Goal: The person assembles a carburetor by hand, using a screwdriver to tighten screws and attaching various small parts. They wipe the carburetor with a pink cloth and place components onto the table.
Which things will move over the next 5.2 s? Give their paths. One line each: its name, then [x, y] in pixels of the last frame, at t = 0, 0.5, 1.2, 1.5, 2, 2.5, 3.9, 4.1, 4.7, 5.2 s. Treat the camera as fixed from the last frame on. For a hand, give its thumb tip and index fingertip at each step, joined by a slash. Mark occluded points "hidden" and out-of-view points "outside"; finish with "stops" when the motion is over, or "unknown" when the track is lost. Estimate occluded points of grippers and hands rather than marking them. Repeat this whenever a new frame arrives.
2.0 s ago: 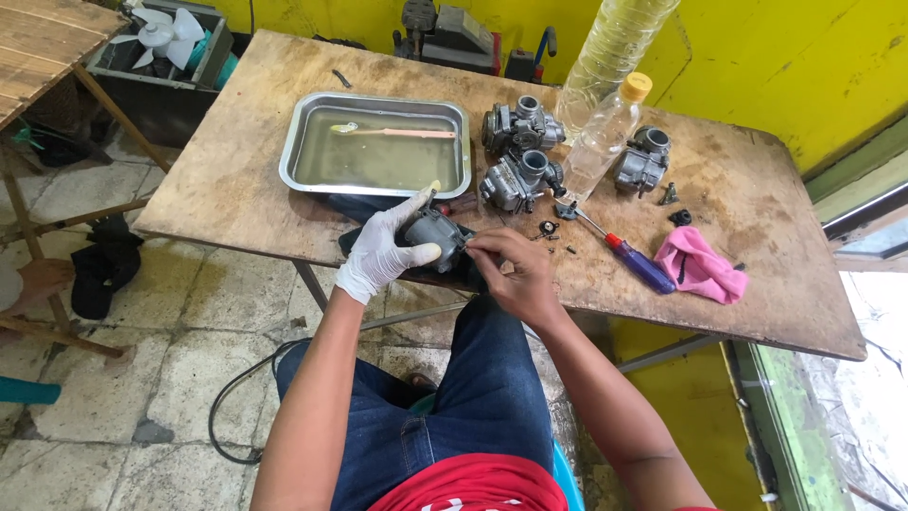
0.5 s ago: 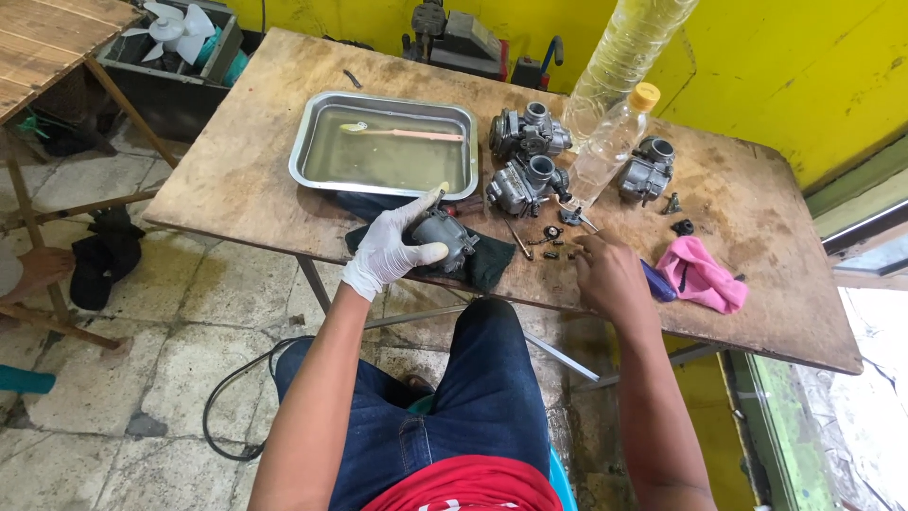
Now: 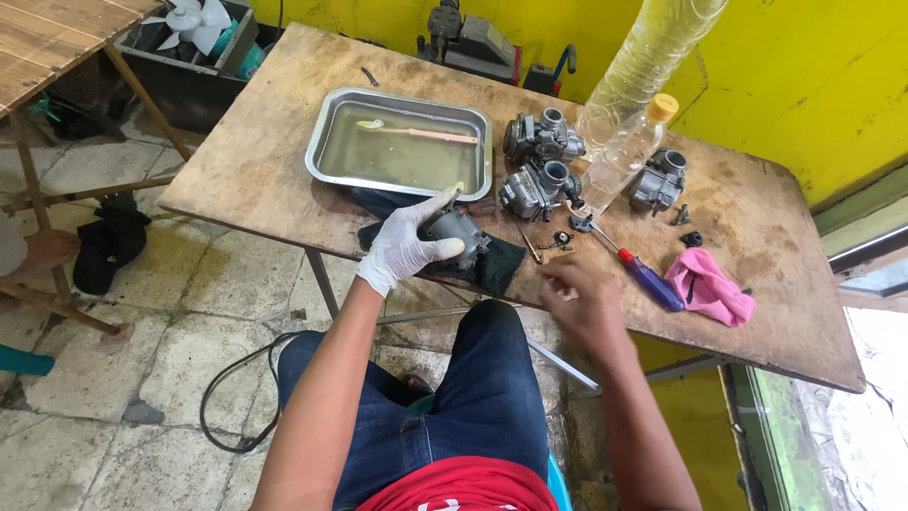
grey metal carburetor body: [454, 237] [469, 225] stops
small metal screw: [547, 254] [496, 244] hidden hidden hidden hidden hidden hidden hidden hidden
left hand: [469, 246]/[460, 188] [483, 203]/[469, 186] [489, 196]/[478, 201] [489, 201]/[478, 202] [490, 198]/[478, 195] [495, 202]/[480, 196] [489, 203]/[479, 208] stops
right hand: [541, 285]/[535, 275] [502, 247]/[499, 243] [486, 229]/[475, 233] [482, 233]/[472, 236] [480, 246]/[472, 233] [576, 264]/[572, 249] [575, 260]/[573, 244] [597, 261]/[588, 241] [569, 265]/[567, 259] [570, 267]/[567, 259]

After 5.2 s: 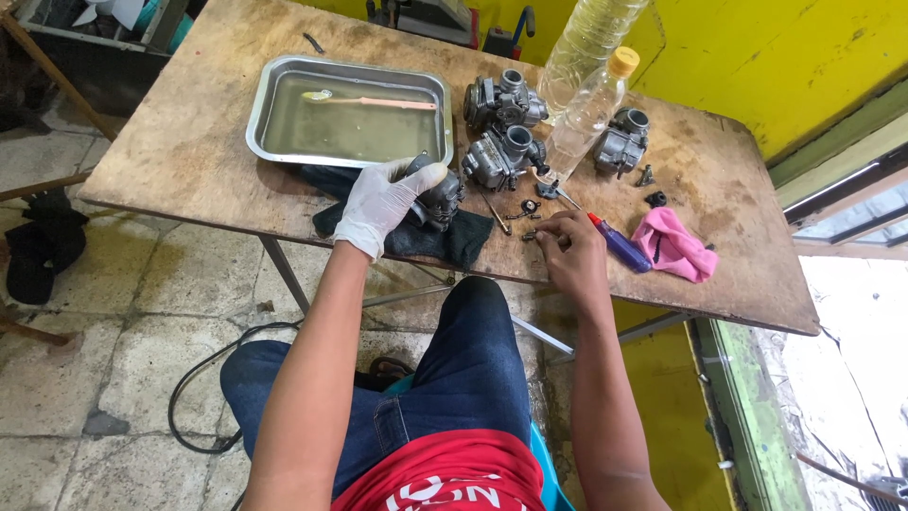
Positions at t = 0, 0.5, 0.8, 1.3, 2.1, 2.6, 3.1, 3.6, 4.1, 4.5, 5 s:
grey metal carburetor body: [437, 194] [436, 193] [437, 194] [437, 193] [435, 196] [434, 197] [432, 196] [425, 208] stops
small metal screw: hidden hidden hidden hidden hidden hidden [536, 194] [475, 208] [431, 182] [416, 181] hidden
left hand: [453, 174]/[443, 178] [455, 172]/[443, 176] [456, 175]/[444, 177] [456, 176]/[444, 178] [452, 180]/[441, 182] [450, 181]/[440, 183] [450, 183]/[443, 184] [437, 206]/[435, 185] [436, 229]/[438, 184] stops
right hand: [540, 236]/[537, 228] [546, 235]/[538, 227] [545, 224]/[538, 212] [538, 224]/[530, 216] [527, 223]/[518, 214] [529, 216]/[525, 205] [538, 206]/[529, 192] [487, 220]/[474, 205] [448, 188]/[444, 177] [429, 183]/[422, 179] [430, 179]/[417, 179]

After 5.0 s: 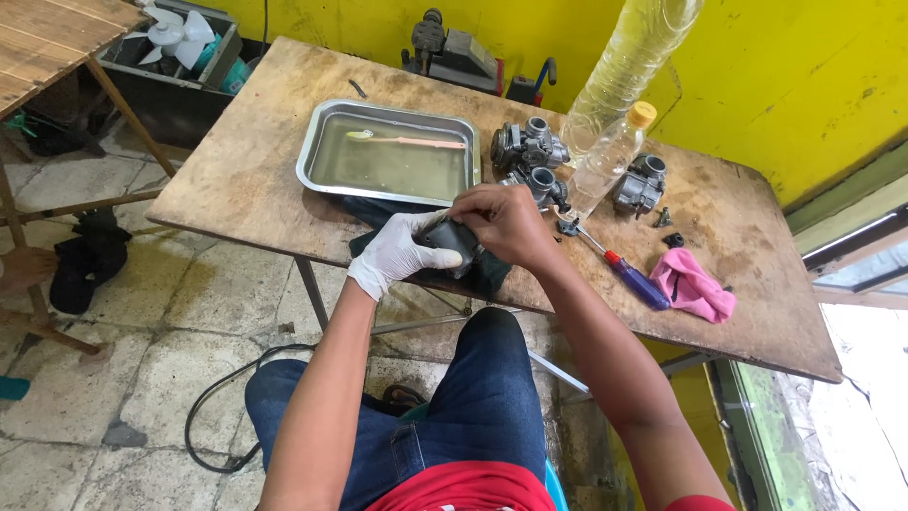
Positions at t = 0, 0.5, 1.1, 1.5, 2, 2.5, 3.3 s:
right hand: [460, 214]/[448, 213] [450, 214]/[441, 219] [458, 209]/[440, 219] [450, 216]/[449, 222] [542, 250]/[531, 251] [539, 255]/[541, 250] [438, 220]/[434, 209]

